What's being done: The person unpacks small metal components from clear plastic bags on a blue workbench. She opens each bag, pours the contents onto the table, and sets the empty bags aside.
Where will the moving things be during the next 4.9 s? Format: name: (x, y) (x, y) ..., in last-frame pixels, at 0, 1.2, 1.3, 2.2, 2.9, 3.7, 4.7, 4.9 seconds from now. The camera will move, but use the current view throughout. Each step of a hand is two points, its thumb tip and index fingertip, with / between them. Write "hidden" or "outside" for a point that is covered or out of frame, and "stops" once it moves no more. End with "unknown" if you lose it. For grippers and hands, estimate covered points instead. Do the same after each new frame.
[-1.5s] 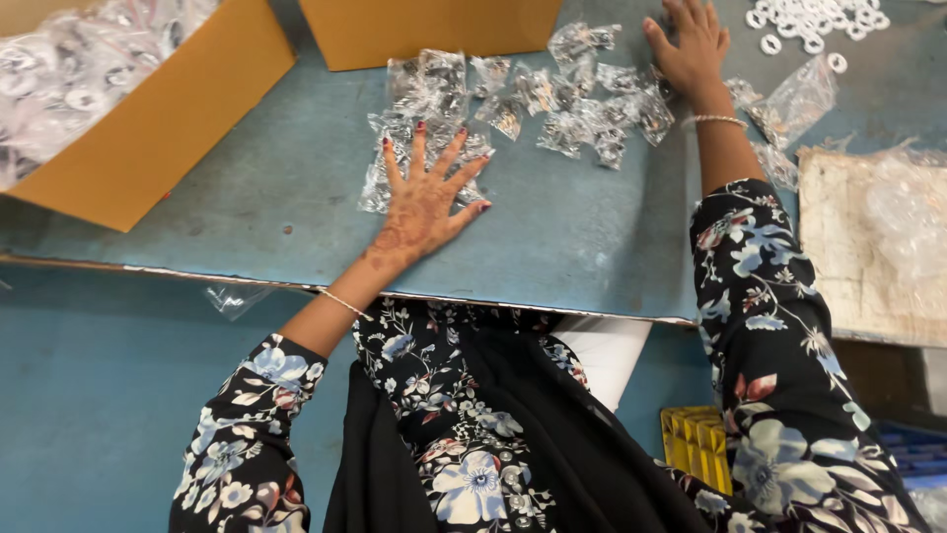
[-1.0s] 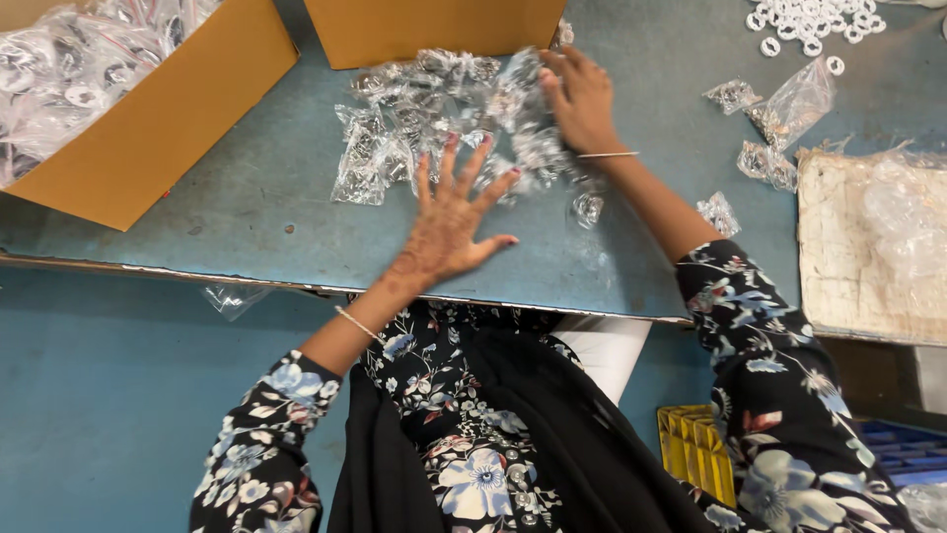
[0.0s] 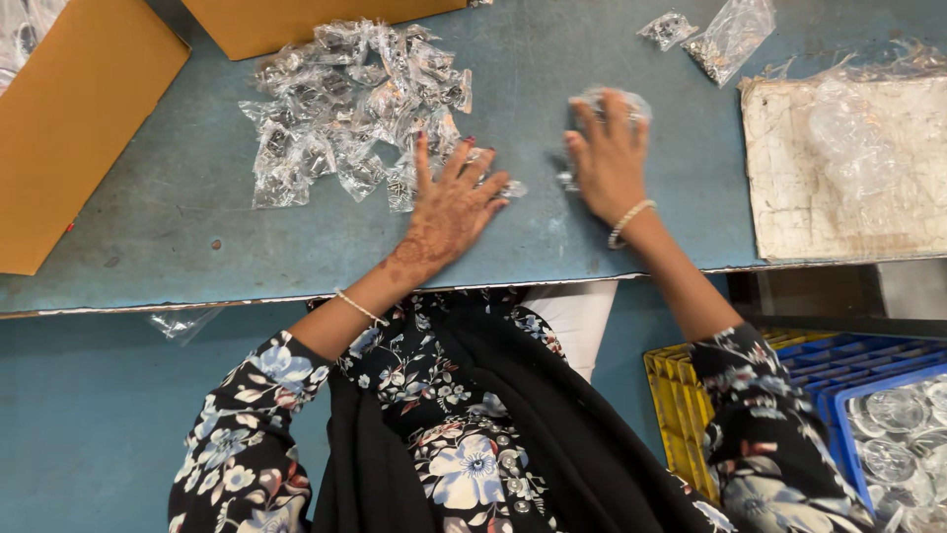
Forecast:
pile of small clear bags of metal parts: (360, 111) (298, 112) (212, 198) stops
small clear plastic bag: (667, 30) (519, 7) (512, 19) (405, 202) (424, 227) (422, 229) (420, 239) (416, 242)
left hand: (504, 205)/(505, 176) (438, 193)/(444, 150) (435, 190)/(442, 149) (451, 207)/(438, 168) (448, 209)/(441, 207) (444, 205)/(441, 203) (457, 212)/(459, 210) (451, 215)/(452, 212)
right hand: (573, 138)/(580, 105) (514, 27)/outside (486, 25)/outside (475, 183)/(464, 173) (472, 211)/(475, 204) (479, 209)/(481, 205) (462, 212)/(467, 204) (463, 215)/(460, 209)

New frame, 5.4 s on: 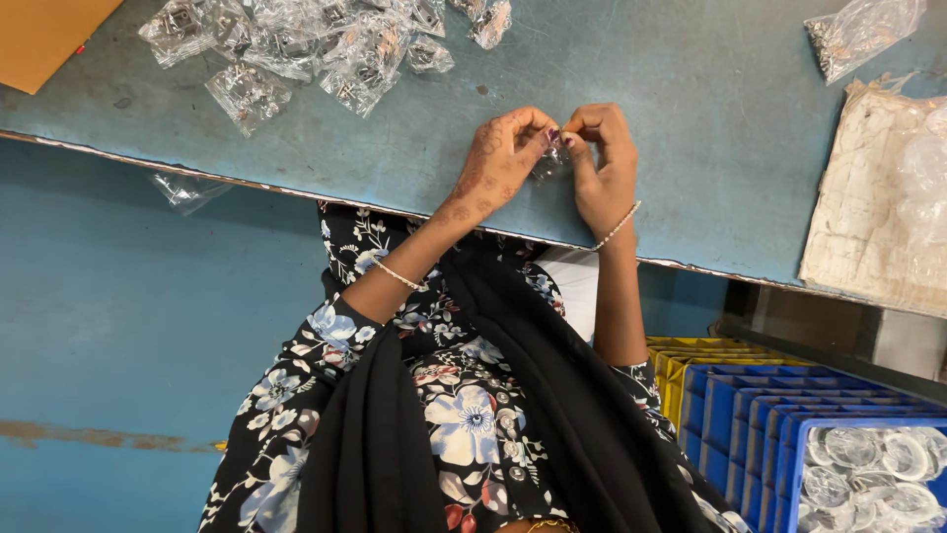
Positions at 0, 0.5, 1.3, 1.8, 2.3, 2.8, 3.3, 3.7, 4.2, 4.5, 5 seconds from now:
small clear plastic bag: (550, 157) (549, 154) (563, 154) (564, 127) (586, 103) (594, 83) (595, 86) (614, 75) (512, 112) (460, 130) (451, 111)
small clear plastic bag: (491, 22) (491, 22) (491, 22) (491, 22) (491, 22) (491, 22) (491, 22) (491, 22) (491, 22) (495, 16) (525, 91)
left hand: (550, 134)/(552, 135) (544, 129)/(542, 128) (567, 136)/(559, 129) (558, 117)/(560, 111) (546, 109)/(571, 76) (575, 86)/(578, 76) (572, 79)/(577, 60) (580, 72)/(579, 34) (457, 101)/(485, 68) (431, 96)/(444, 105) (497, 92)/(494, 78)
right hand: (567, 135)/(572, 130) (560, 144)/(558, 131) (587, 115)/(594, 111) (617, 129)/(587, 136) (607, 100)/(601, 103) (609, 87)/(619, 78) (620, 80)/(622, 78) (646, 70)/(645, 71) (450, 95)/(465, 37) (496, 37)/outside (536, 81)/(536, 77)

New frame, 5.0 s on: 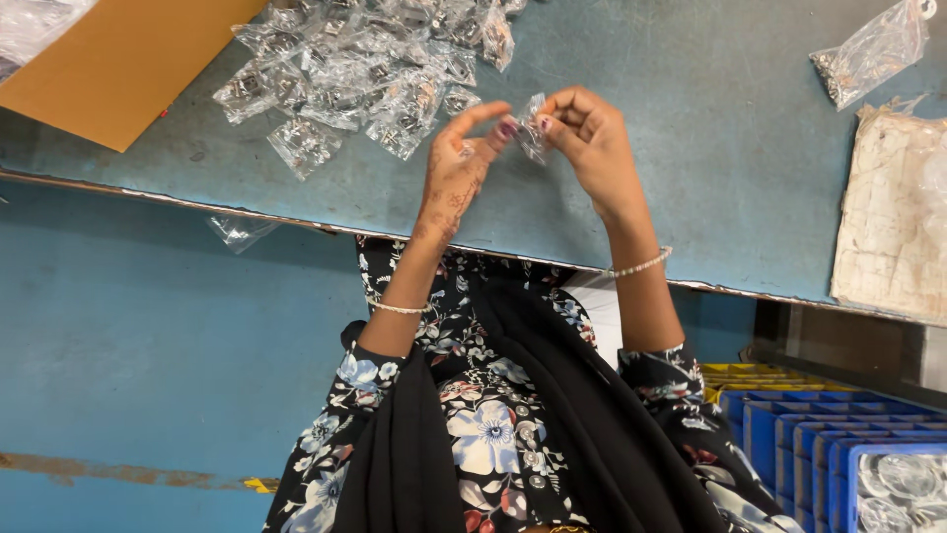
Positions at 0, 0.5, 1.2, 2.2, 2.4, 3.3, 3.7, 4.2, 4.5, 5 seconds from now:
small clear plastic bag: (466, 151) (472, 158) (491, 157) (474, 142) (506, 149) (554, 138) (556, 147) hidden hidden hidden
small clear plastic bag: (533, 129) (528, 142) (532, 170) (535, 155) (560, 168) (630, 123) (628, 112) stops
left hand: (507, 132)/(505, 119) (517, 156)/(511, 152) (526, 164)/(528, 158) (515, 142)/(520, 140) (550, 153)/(556, 151) (582, 137)/(596, 119) (583, 144)/(591, 130) (602, 120)/(604, 89) (621, 103)/(615, 101) (623, 97)/(609, 98)
right hand: (542, 120)/(542, 116) (550, 159)/(552, 159) (540, 162)/(545, 156) (574, 160)/(557, 177) (572, 168)/(550, 189) (655, 131)/(642, 145) (648, 124)/(655, 125) (650, 125)/(660, 122) (644, 122)/(656, 108) (640, 111)/(650, 105)

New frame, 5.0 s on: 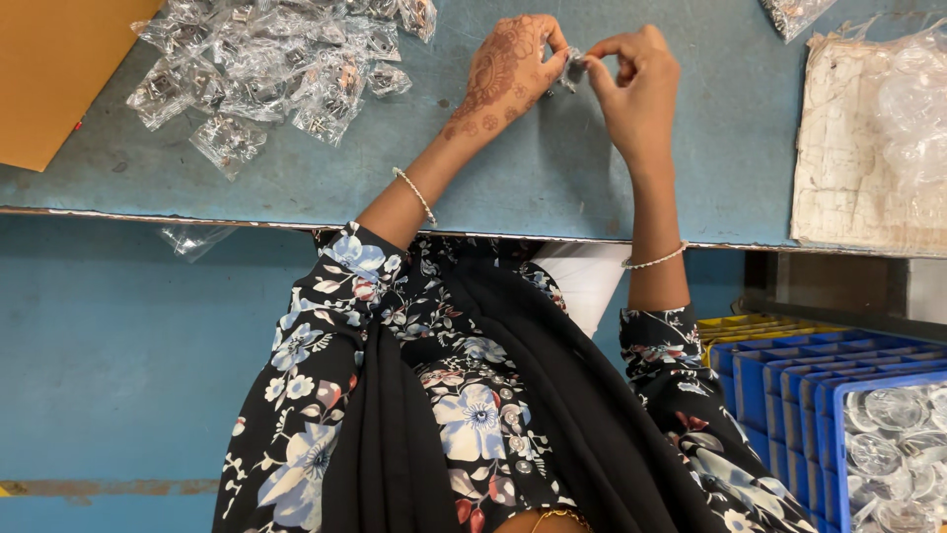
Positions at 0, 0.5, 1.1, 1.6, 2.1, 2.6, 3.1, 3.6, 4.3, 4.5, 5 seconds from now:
small clear plastic bag: (571, 70) (575, 55) (583, 47) (579, 51) (576, 43) (591, 24) (590, 32) (592, 29) (583, 41) (585, 39) (617, 40)
small dark block component: hidden hidden (583, 58) (581, 54) (576, 48) hidden hidden hidden hidden hidden (562, 87)
left hand: (569, 51)/(555, 54) (565, 43)/(555, 47) (567, 51)/(566, 40) (567, 48)/(560, 47) (567, 42)/(561, 39) (565, 60)/(564, 53) (573, 43)/(570, 42) (556, 42)/(555, 47) (578, 69)/(567, 70) (569, 68)/(559, 73) (570, 7)/(551, 46)
right hand: (586, 64)/(596, 56) (593, 51)/(601, 51) (605, 40)/(605, 46) (594, 44)/(602, 38) (590, 50)/(589, 47) (611, 34)/(608, 44) (604, 44)/(597, 54) (618, 39)/(612, 52) (600, 51)/(593, 58) (603, 48)/(603, 58) (641, 48)/(639, 59)

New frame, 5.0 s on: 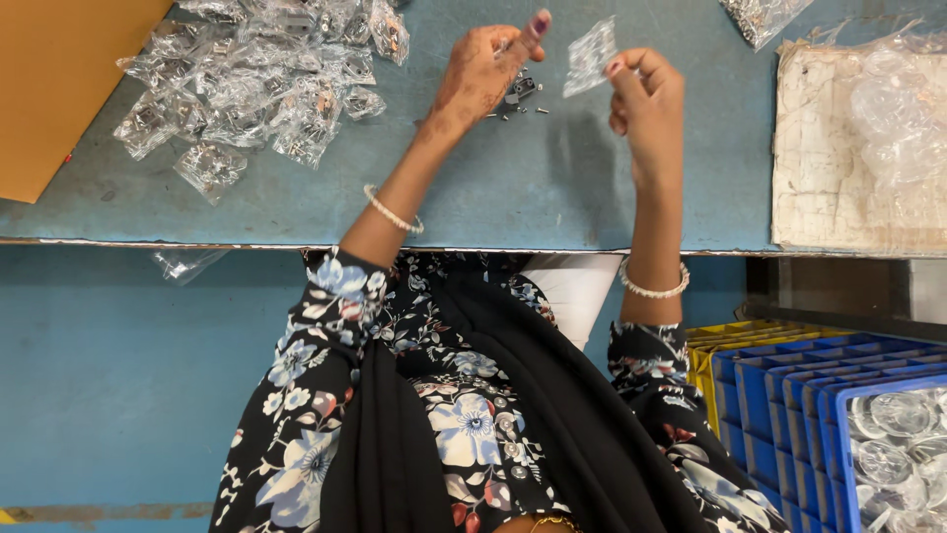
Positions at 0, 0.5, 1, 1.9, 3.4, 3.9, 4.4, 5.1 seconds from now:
small clear plastic bag: (590, 56) hidden hidden (414, 199) hidden (485, 203) (471, 205) (473, 204)
small clear plastic bag: (363, 102) (363, 102) (400, 126) (461, 165) (523, 187) (538, 185) (519, 199) (514, 212)
left hand: (545, 28)/(530, 65) (399, 138)/(416, 110) (369, 171)/(401, 146) (450, 183)/(444, 167) (497, 181)/(492, 199) (532, 216)/(514, 193) (514, 213)/(493, 212) (508, 203)/(504, 200)
right hand: (614, 63)/(613, 73) (401, 164)/(379, 140) (344, 162)/(339, 103) (459, 168)/(455, 144) (532, 201)/(536, 196) (554, 180)/(551, 180) (536, 191)/(537, 185) (515, 200)/(521, 194)

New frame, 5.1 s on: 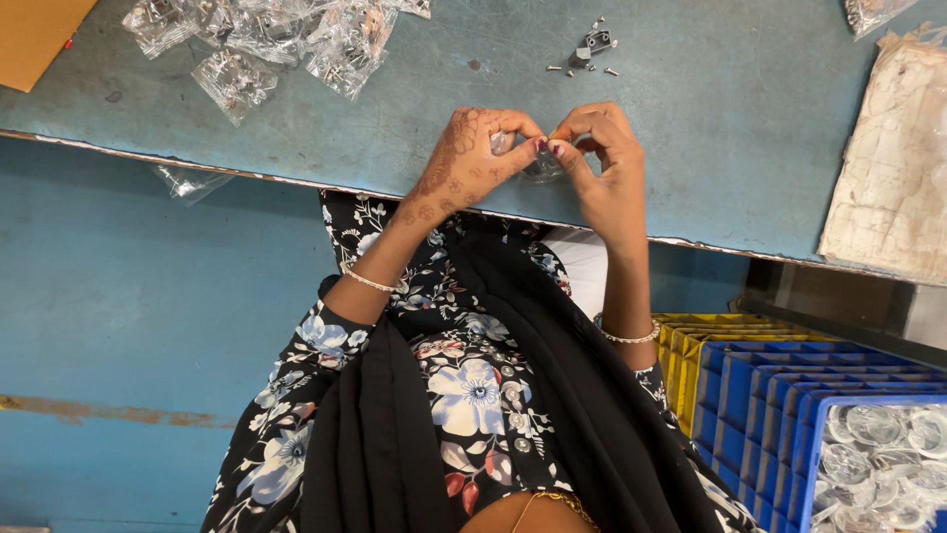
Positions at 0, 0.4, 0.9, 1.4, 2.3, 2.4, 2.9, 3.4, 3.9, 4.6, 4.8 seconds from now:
small clear plastic bag: (503, 142) (495, 141) (466, 135) (478, 152) (526, 90) (527, 86) (525, 91) (518, 91) (526, 66) stops
small clear plastic bag: (543, 160) (537, 159) (546, 135) (549, 157) (584, 93) (583, 93) (571, 84) (582, 77) (589, 64) stops
left hand: (541, 147)/(536, 144) (537, 143)/(536, 146) (510, 135)/(515, 128) (528, 155)/(537, 145) (567, 84)/(556, 68) (571, 83)/(551, 79) (562, 91)/(552, 86) (560, 84)/(558, 80) (566, 64)/(567, 45) (570, 57)/(573, 48) (570, 56)/(574, 47)
right hand: (550, 143)/(557, 139) (543, 152)/(550, 147) (592, 114)/(594, 112) (574, 139)/(548, 172) (623, 74)/(616, 69) (623, 84)/(620, 80) (603, 93)/(602, 81) (605, 88)/(596, 85) (609, 78)/(614, 72) (623, 63)/(622, 54) (620, 62)/(622, 53)

